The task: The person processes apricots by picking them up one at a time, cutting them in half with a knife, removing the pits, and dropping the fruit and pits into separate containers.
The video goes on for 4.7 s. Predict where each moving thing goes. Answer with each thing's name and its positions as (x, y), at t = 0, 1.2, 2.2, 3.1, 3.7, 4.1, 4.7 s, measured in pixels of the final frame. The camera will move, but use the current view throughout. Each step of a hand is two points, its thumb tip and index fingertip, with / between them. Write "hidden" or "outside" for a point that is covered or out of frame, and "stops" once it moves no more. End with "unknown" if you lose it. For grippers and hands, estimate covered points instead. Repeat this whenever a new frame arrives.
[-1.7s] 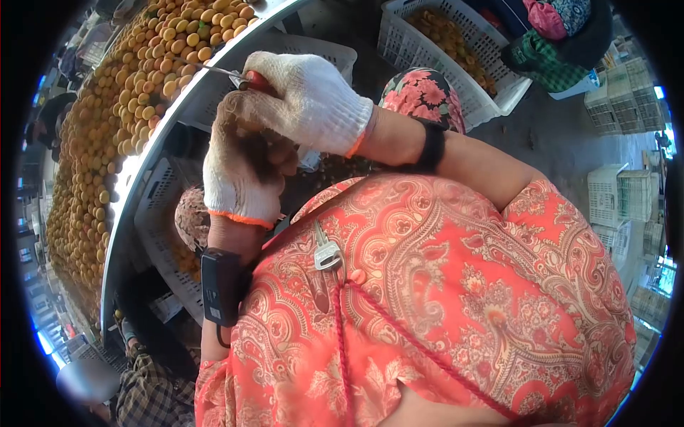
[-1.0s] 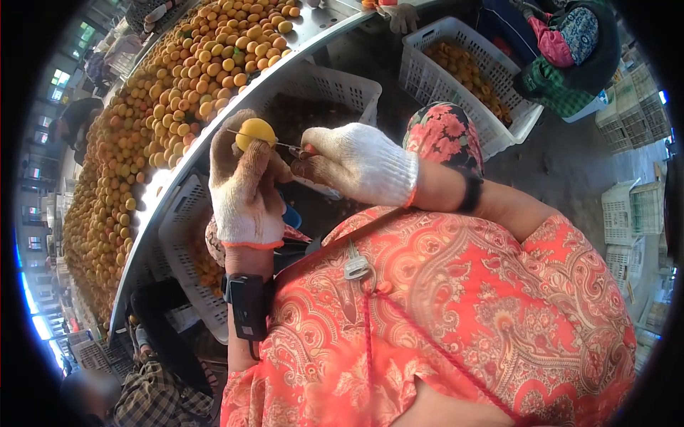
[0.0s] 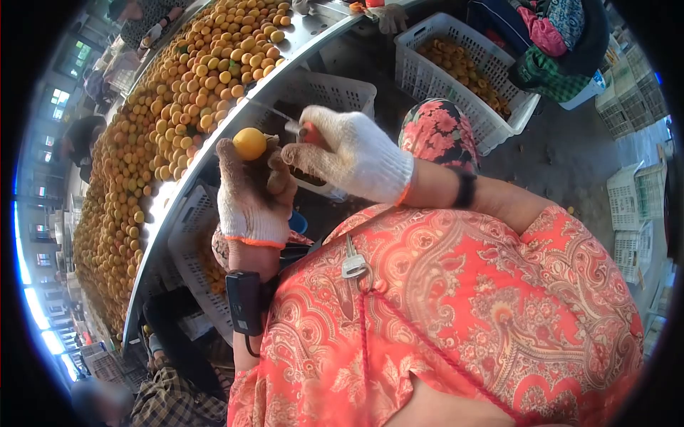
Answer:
red-handled pitting knife: (296, 127) (285, 144) (357, 45) (284, 109) (310, 73) (385, 25) (352, 42)
yellow-orange apricot: (249, 143) (297, 157) (293, 148) (276, 133) (297, 156) (307, 156) (300, 157)
left hand: (222, 141)/(262, 140) (293, 158)/(305, 168) (292, 154)/(298, 129) (270, 137)/(276, 118) (300, 160)/(310, 141) (315, 163)/(320, 137) (315, 154)/(318, 148)
right hand: (290, 161)/(307, 143) (307, 163)/(303, 145) (315, 60)/(313, 75) (291, 129)/(304, 114) (289, 99)/(288, 93) (319, 12)/(309, 44) (284, 33)/(284, 77)

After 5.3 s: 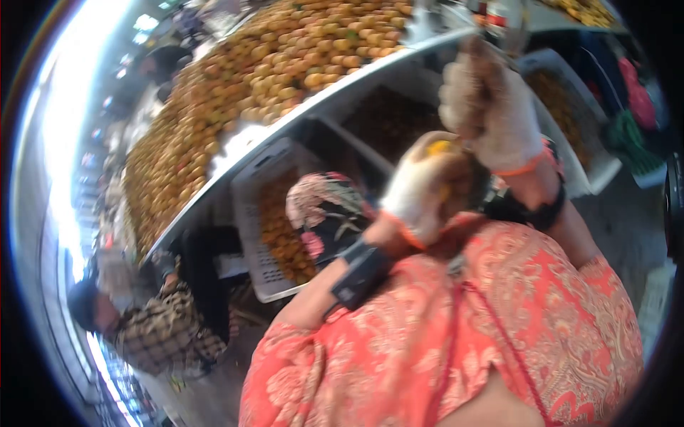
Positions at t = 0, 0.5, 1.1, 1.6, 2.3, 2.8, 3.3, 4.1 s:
red-handled pitting knife: (496, 51) (495, 54) (506, 66) (509, 60) (515, 75) (429, 113) (431, 124) (427, 156)
yellow-orange apricot: (439, 149) (441, 143) (448, 138) (452, 135) (441, 163) (418, 117) (417, 129) (415, 148)
left hand: (463, 155)/(464, 149) (460, 141)/(458, 139) (471, 148)/(455, 129) (475, 139)/(462, 114) (438, 122)/(457, 146) (404, 102)/(422, 104) (416, 120)/(434, 121) (402, 123)/(421, 139)
right hand: (481, 43)/(478, 92) (466, 41)/(478, 88) (466, 53)/(464, 75) (479, 44)/(473, 57) (482, 54)/(477, 85) (436, 132)/(442, 113) (432, 142)/(429, 128) (428, 156)/(418, 145)

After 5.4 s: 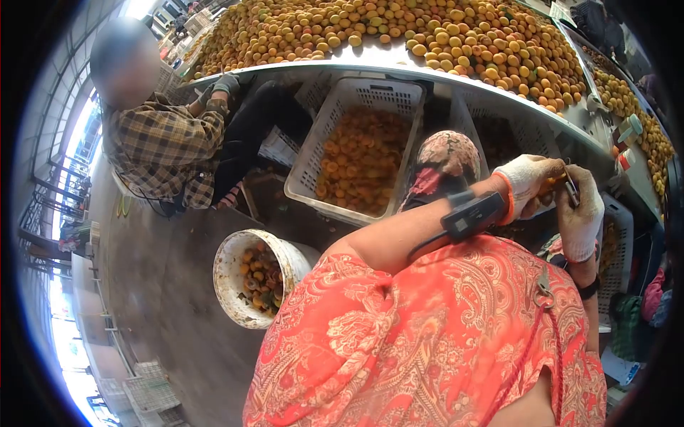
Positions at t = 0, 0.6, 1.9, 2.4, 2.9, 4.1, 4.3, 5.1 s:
red-handled pitting knife: (571, 188) (580, 193) (569, 177) hidden hidden (547, 200) (552, 200) (585, 160)
yellow-orange apricot: (549, 184) (573, 183) (378, 126) hidden hidden hidden hidden hidden
yellow-orange apricot: hidden hidden hidden hidden hidden hidden (555, 90) (588, 134)
left hand: (561, 163)/(563, 176) (572, 168)/(570, 177) (358, 77)/(356, 73) (447, 52)/(449, 52) (414, 182)/(418, 186) (553, 107)/(563, 107) (548, 105)/(553, 103) (589, 141)/(588, 124)
right hand: (565, 182)/(569, 168) (574, 194)/(577, 173) (560, 181)/(560, 189) (645, 181)/(642, 180) (650, 161)/(649, 161) (552, 213)/(550, 211) (556, 214)/(555, 213) (582, 169)/(581, 169)

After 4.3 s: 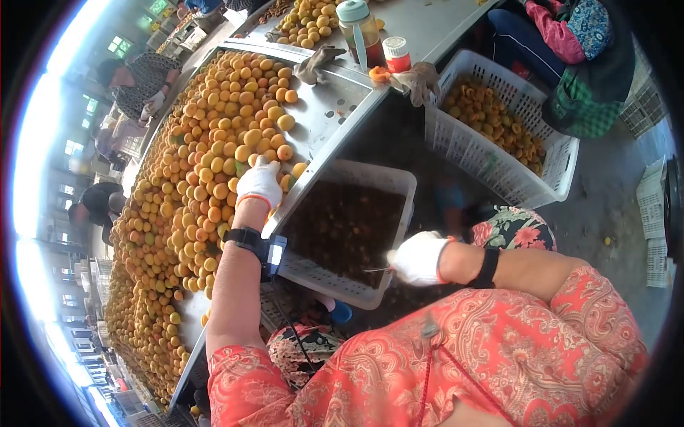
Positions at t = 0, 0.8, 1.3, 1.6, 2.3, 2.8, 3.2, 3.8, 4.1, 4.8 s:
red-handled pitting knife: (389, 267) (330, 330) (332, 375) (335, 367) (331, 351) (327, 345) (326, 369) (319, 383) (317, 353) (310, 389)
yellow-orange apricot: (260, 160) (283, 342) (283, 381) (285, 382) (295, 355) (291, 342) hidden hidden hidden hidden
left hand: (275, 185)/(277, 169) (291, 365)/(270, 315) (302, 387)/(273, 372) (303, 385)/(273, 376) (264, 365)/(295, 340) (272, 344)/(294, 336) (326, 388)/(326, 350) (311, 365)/(342, 362) (316, 373)/(325, 346) (306, 374)/(333, 372)
right hand: (408, 272)/(409, 264) (339, 351)/(343, 332) (338, 393)/(344, 373) (339, 386)/(350, 370) (343, 365)/(343, 355) (337, 357)/(338, 343) (322, 386)/(333, 368) (317, 395)/(340, 382) (312, 374)/(330, 355) (313, 398)/(322, 387)

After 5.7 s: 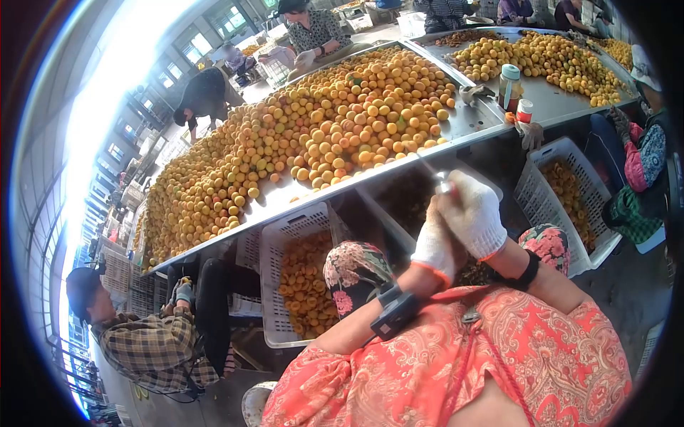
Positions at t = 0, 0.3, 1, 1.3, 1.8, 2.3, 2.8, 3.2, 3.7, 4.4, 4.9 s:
red-handled pitting knife: (444, 185) (440, 214) (450, 207) (458, 207) (463, 195) (527, 166) (537, 165) (524, 170) (538, 151) (521, 156) (520, 154)
yellow-orange apricot: hidden hidden hidden hidden (447, 199) (465, 218) (467, 223) (463, 220) (467, 216) (468, 215) (471, 221)
left hand: (434, 192)/(462, 191) (440, 212)/(463, 236) (437, 194)/(454, 214) (441, 197)/(460, 219) (441, 193)/(455, 192) (464, 217)/(470, 198) (477, 227)/(480, 219) (482, 219)/(477, 214) (483, 214)/(480, 205) (487, 214)/(484, 206) (489, 230)/(485, 214)
right hand: (441, 191)/(450, 190) (441, 223)/(450, 214) (449, 219)/(456, 198) (454, 220)/(458, 205) (455, 207)/(459, 188) (507, 154)/(496, 172) (514, 154)/(501, 169) (496, 164)/(487, 179) (523, 133)/(516, 174) (494, 141)/(495, 172) (500, 142)/(506, 182)

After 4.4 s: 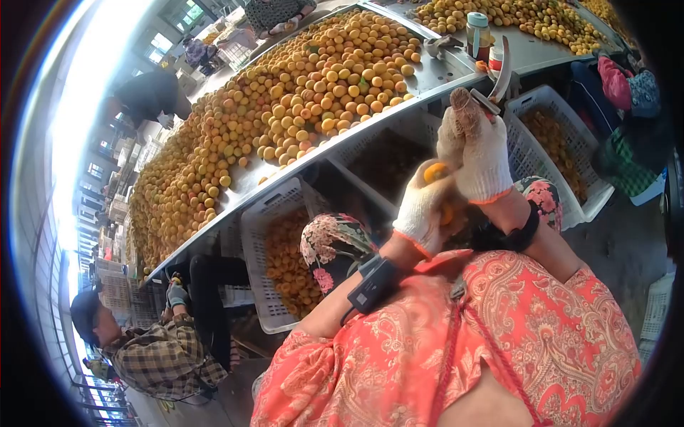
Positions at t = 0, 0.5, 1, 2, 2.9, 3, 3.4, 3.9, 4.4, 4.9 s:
red-handled pitting knife: (491, 102) (489, 101) (488, 110) (490, 121) (444, 140) (448, 144) (445, 145) (437, 154) (429, 141) (426, 160)
yellow-orange apricot: (436, 176) (440, 182) (445, 180) (452, 175) (387, 188) (341, 186) hidden hidden hidden hidden
yellow-orange apricot: hidden hidden hidden hidden hidden hidden hidden (328, 115) (378, 123) (396, 133)
left hand: (457, 173)/(454, 164) (462, 192)/(457, 173) (452, 193)/(453, 174) (449, 165)/(462, 176) (377, 153)/(393, 170) (332, 161)/(344, 172) (262, 161)/(253, 160) (335, 120)/(331, 120) (377, 129)/(373, 110) (399, 145)/(392, 117)
right hand: (455, 88)/(461, 124) (462, 89)/(475, 134) (465, 101)/(471, 127) (470, 105)/(480, 133) (441, 153)/(445, 140) (445, 156)/(451, 144) (444, 156)/(445, 156) (440, 163)/(442, 164) (433, 153)/(430, 157) (424, 172)/(432, 172)

